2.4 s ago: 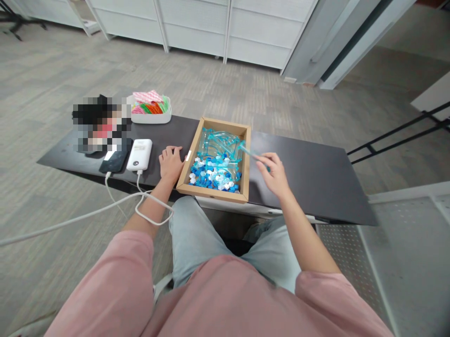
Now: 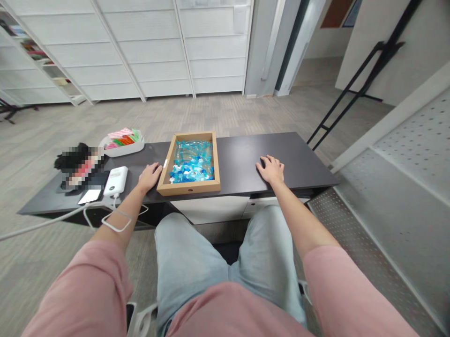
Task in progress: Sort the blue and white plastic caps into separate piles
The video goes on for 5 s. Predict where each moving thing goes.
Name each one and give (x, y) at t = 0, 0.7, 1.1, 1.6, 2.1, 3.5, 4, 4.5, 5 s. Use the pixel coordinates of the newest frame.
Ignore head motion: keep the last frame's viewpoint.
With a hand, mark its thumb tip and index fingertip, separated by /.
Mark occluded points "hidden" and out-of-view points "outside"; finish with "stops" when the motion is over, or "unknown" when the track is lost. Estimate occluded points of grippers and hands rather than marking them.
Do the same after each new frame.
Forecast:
straight clear blue tube: hidden hidden hidden (195, 167) (191, 158) (295, 140) stops
right hand: (258, 163)/(260, 159) (259, 163)/(261, 158) (260, 161)/(261, 159) (206, 170)/(207, 169) (199, 159)/(206, 161) (302, 145)/(297, 142) (311, 140)/(309, 137) (260, 132)/(259, 129) (208, 160)/(209, 155)

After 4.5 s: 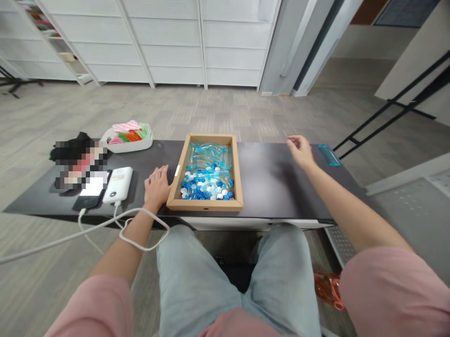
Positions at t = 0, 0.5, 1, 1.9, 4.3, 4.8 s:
straight clear blue tube: hidden hidden hidden (232, 152) (316, 154) (315, 153)
right hand: (289, 142)/(287, 138) (224, 168)/(226, 163) (224, 168)/(224, 162) (232, 154)/(231, 150) (322, 162)/(324, 156) (321, 162)/(324, 157)

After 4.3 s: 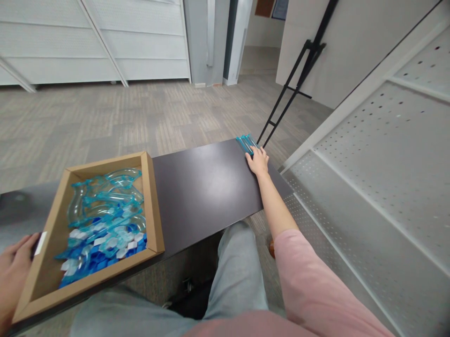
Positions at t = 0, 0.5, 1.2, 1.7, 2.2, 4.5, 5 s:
straight clear blue tube: hidden hidden hidden hidden (103, 197) (236, 144) (235, 145)
right hand: (247, 154)/(248, 147) (246, 154)/(248, 148) (243, 150)/(248, 142) (130, 218)/(120, 214) (135, 218)/(127, 206) (234, 153)/(235, 146) (236, 155)/(235, 148)

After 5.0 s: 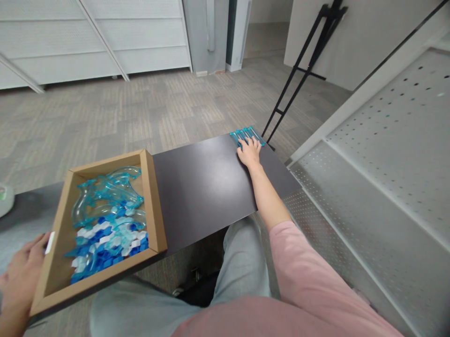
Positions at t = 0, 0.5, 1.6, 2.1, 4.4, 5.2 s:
straight clear blue tube: hidden hidden (123, 185) (178, 163) (229, 145) (227, 145)
right hand: (240, 148)/(238, 141) (239, 149)/(241, 138) (130, 188)/(128, 183) (186, 166)/(190, 164) (237, 158)/(235, 153) (235, 159)/(232, 153)

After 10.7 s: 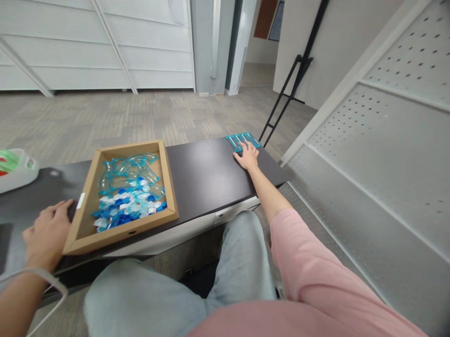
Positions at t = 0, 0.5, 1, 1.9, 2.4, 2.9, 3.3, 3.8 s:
curved clear blue tube: hidden hidden (139, 187) (231, 170) (269, 163) stops
left hand: (81, 218)/(73, 199) (77, 208)/(68, 202) (74, 211)/(69, 197) (69, 212)/(67, 205) unknown
right hand: (235, 154)/(239, 144) (219, 149)/(216, 148) (150, 193)/(139, 189) (231, 171)/(233, 161) (268, 165)/(272, 158) (270, 159)/(276, 155) (222, 158)/(222, 154) (130, 196)/(132, 183)

